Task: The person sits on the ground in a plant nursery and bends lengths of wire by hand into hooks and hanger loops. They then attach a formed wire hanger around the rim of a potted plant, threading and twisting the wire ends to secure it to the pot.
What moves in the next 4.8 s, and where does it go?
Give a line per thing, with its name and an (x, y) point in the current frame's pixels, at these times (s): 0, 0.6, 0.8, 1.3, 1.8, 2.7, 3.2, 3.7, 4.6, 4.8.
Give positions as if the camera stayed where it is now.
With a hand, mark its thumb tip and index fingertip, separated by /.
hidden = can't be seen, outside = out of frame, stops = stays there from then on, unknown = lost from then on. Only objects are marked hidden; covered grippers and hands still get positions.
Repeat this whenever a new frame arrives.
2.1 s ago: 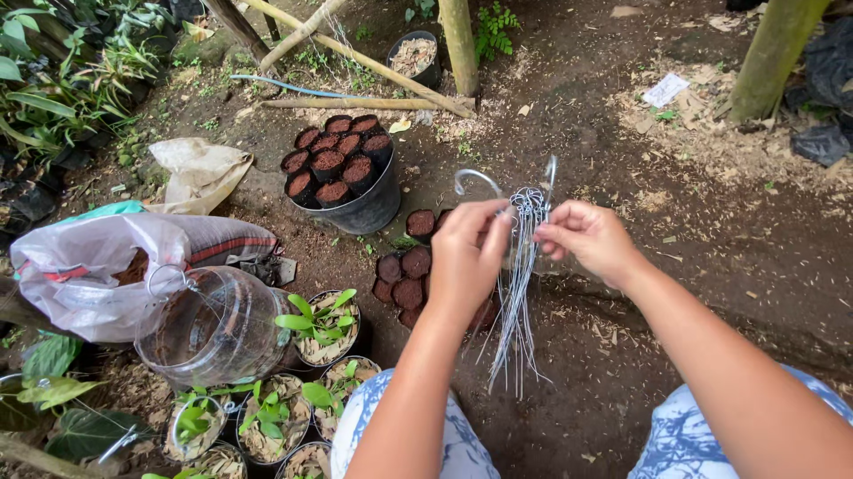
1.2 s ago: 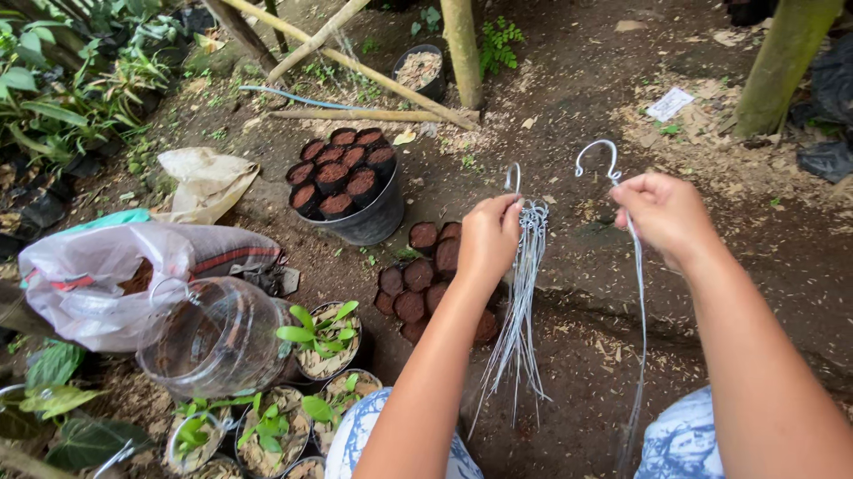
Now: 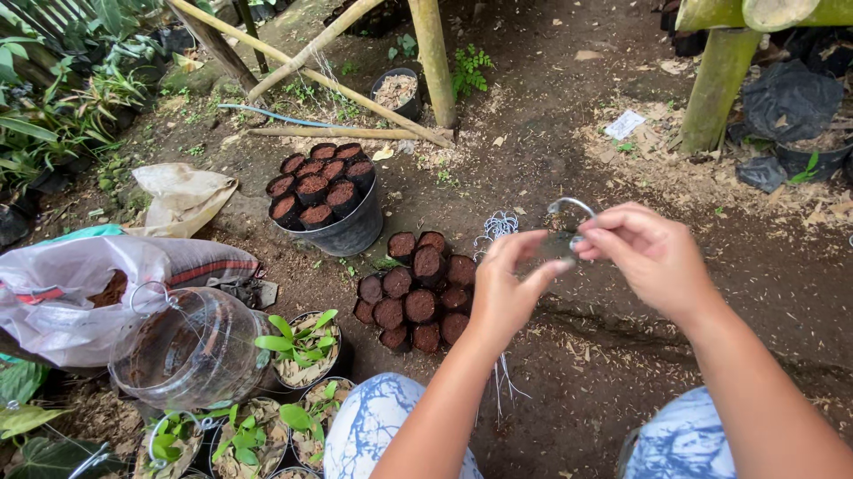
wire pot hanger with hook: (573, 245) (537, 211) (565, 199) (606, 205) (611, 211) (561, 244) (603, 242) (603, 264) (641, 310) (643, 324)
left hand: (555, 263)/(543, 240) (536, 260)/(545, 263) (553, 273)/(558, 275) (565, 281)/(567, 281) (565, 297)/(569, 297) (535, 314)/(538, 310) (588, 296)/(594, 295) (607, 303)/(615, 303) (635, 337)/(640, 342) (641, 349)/(644, 354)
right hand: (594, 234)/(582, 228) (555, 312)/(554, 303) (585, 249)/(578, 238) (577, 245)/(574, 246) (588, 246)/(582, 249) (568, 231)/(558, 231) (599, 249)/(591, 251) (607, 252)/(600, 253) (660, 268)/(649, 261) (655, 269)/(647, 264)

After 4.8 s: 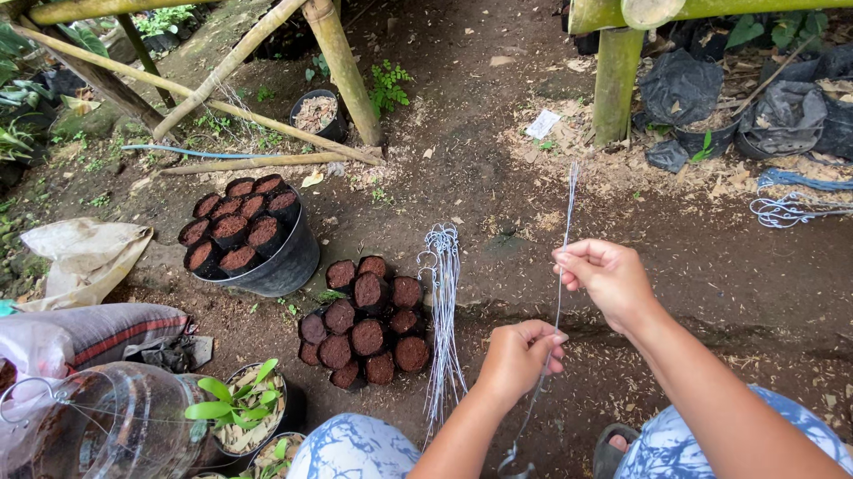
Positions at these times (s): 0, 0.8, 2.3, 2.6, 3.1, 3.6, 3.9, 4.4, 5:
wire pot hanger with hook: (558, 313) (565, 358) (563, 394) (563, 401) (575, 412) (595, 410) (594, 423) (588, 405) (565, 304)
left hand: (559, 337)/(564, 341) (572, 340)/(582, 339) (583, 332)/(592, 336) (587, 338)/(597, 342) (589, 326)/(597, 327) (594, 339)/(600, 311) (591, 336)/(595, 310) (608, 345)/(602, 323) (565, 315)/(563, 298)
right hand: (561, 257)/(555, 254) (586, 261)/(575, 256) (616, 326)/(588, 301) (614, 334)/(590, 315) (619, 321)/(611, 309) (620, 312)/(619, 305) (616, 319)/(610, 290) (640, 323)/(632, 317) outside/(609, 473)

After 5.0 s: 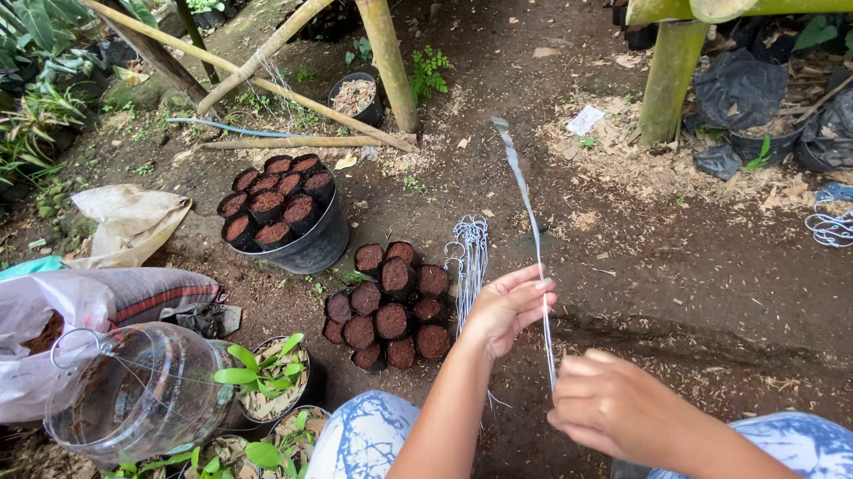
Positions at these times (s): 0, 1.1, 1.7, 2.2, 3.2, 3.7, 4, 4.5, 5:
wire pot hanger with hook: (541, 273) (588, 285) (532, 323) (524, 321) (533, 304) (546, 311) (544, 315) (543, 318) (544, 308)
left hand: (543, 285)/(545, 271) (566, 305)/(568, 283) (492, 255)/(497, 241) (459, 240)/(463, 228) (529, 296)/(516, 244) (533, 299)/(513, 240) (534, 301)/(514, 239) (540, 314)/(519, 240) (528, 294)/(524, 259)
right hand: (558, 436)/(560, 424) (587, 280)/(576, 272) (555, 314)/(541, 309) (547, 355)/(544, 350) (554, 328)/(551, 334) (556, 328)/(543, 328) (560, 339)/(545, 341) (560, 332)/(550, 332) (564, 328)/(547, 324)

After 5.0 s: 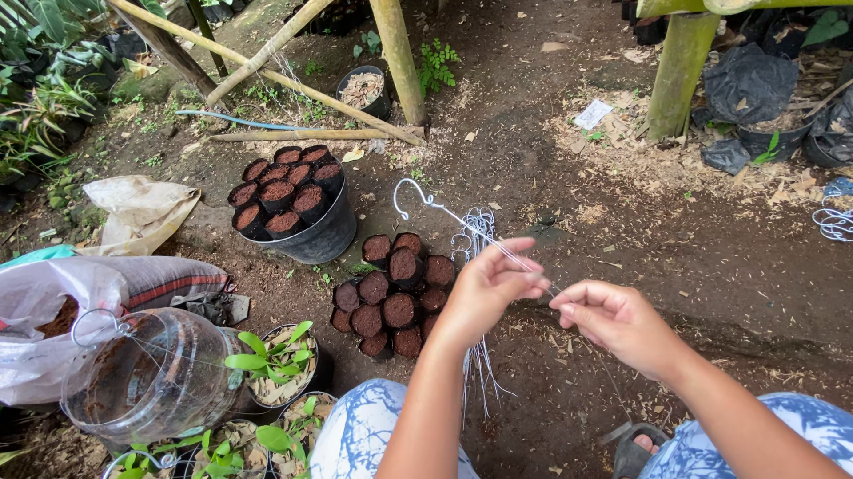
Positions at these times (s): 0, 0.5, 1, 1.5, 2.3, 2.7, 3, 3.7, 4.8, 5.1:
wire pot hanger with hook: (549, 290) (534, 272) (534, 278) (527, 292) (541, 280) (540, 274) (543, 272) (546, 277) (549, 285) (544, 278)
left hand: (533, 275)/(529, 242) (518, 266)/(517, 234) (518, 252)/(517, 241) (521, 250)/(518, 240) (530, 267)/(523, 245) (521, 252)/(513, 235) (514, 245)/(516, 235) (543, 283)/(549, 263) (526, 259)/(532, 242) (526, 263)/(530, 244)
right hand: (568, 310)/(552, 307) (586, 294)/(567, 297) (568, 315)/(553, 311) (558, 332)/(542, 338) (573, 313)/(557, 305) (571, 314)/(555, 293) (579, 308)/(555, 284) (591, 288)/(584, 282) (563, 310)/(558, 314) (587, 298)/(571, 293)

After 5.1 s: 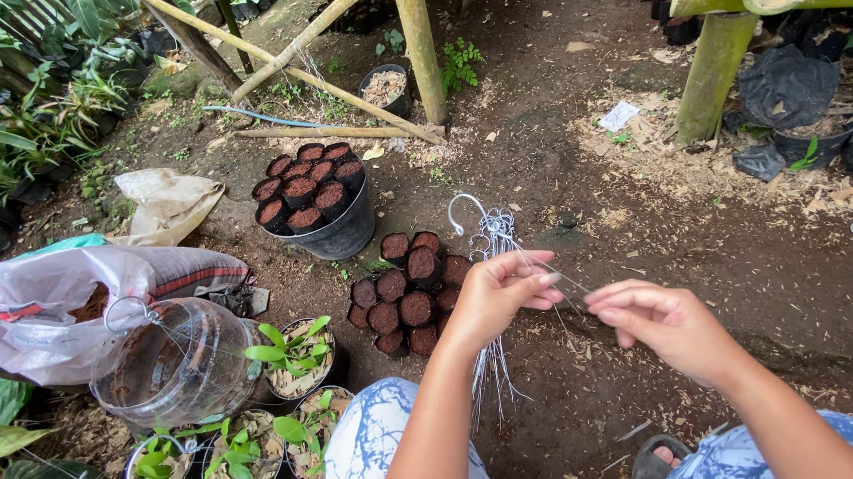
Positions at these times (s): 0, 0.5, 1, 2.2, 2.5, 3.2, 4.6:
wire pot hanger with hook: (565, 293) (566, 299) (573, 299) (577, 306) (577, 303) (578, 308) (552, 321)
left hand: (547, 276)/(551, 256) (554, 279)/(559, 251) (555, 280)/(560, 251) (558, 269)/(558, 278) (562, 265)/(553, 269) (516, 242)/(537, 252) (514, 249)/(528, 255)
right hand: (612, 316)/(593, 309) (603, 319)/(589, 323) (593, 315)/(589, 311) (599, 308)/(587, 295) (607, 304)/(590, 295) (604, 315)/(586, 314) (566, 351)/(561, 345)

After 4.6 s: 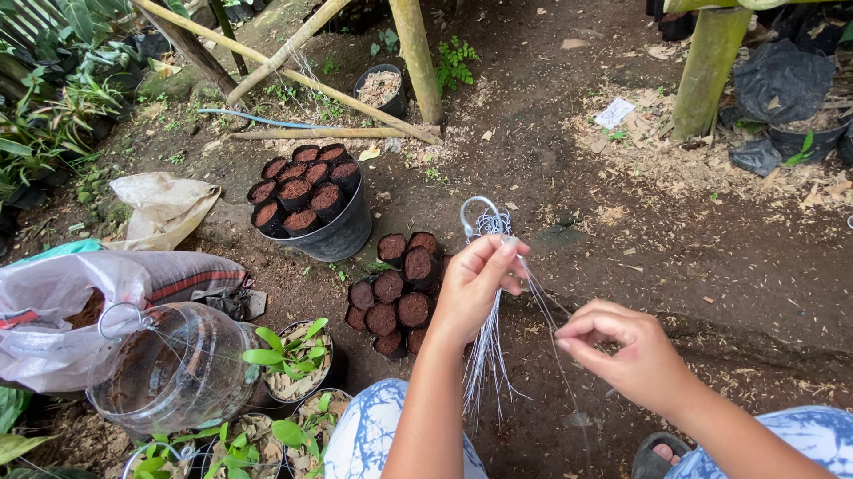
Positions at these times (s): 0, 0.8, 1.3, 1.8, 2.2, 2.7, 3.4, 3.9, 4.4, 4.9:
wire pot hanger with hook: (549, 317) (572, 304) (566, 306) (552, 316) (556, 298) (532, 283) (540, 286) (541, 291) (537, 304) (525, 322)
left hand: (510, 245)/(524, 252) (503, 238)/(510, 229) (506, 241)/(511, 233) (505, 244)/(516, 236) (500, 237)/(512, 232) (489, 234)/(493, 229) (497, 237)/(508, 239) (489, 234)/(503, 242) (478, 226)/(518, 235) (497, 212)/(501, 198)
right hand: (564, 347)/(559, 341) (578, 320)/(580, 300) (586, 326)/(578, 309) (561, 349)/(554, 323) (562, 314)/(562, 290) (540, 296)/(541, 285) (554, 272)/(550, 262) (561, 298)/(551, 284) (568, 311)/(552, 297) (587, 367)/(560, 322)

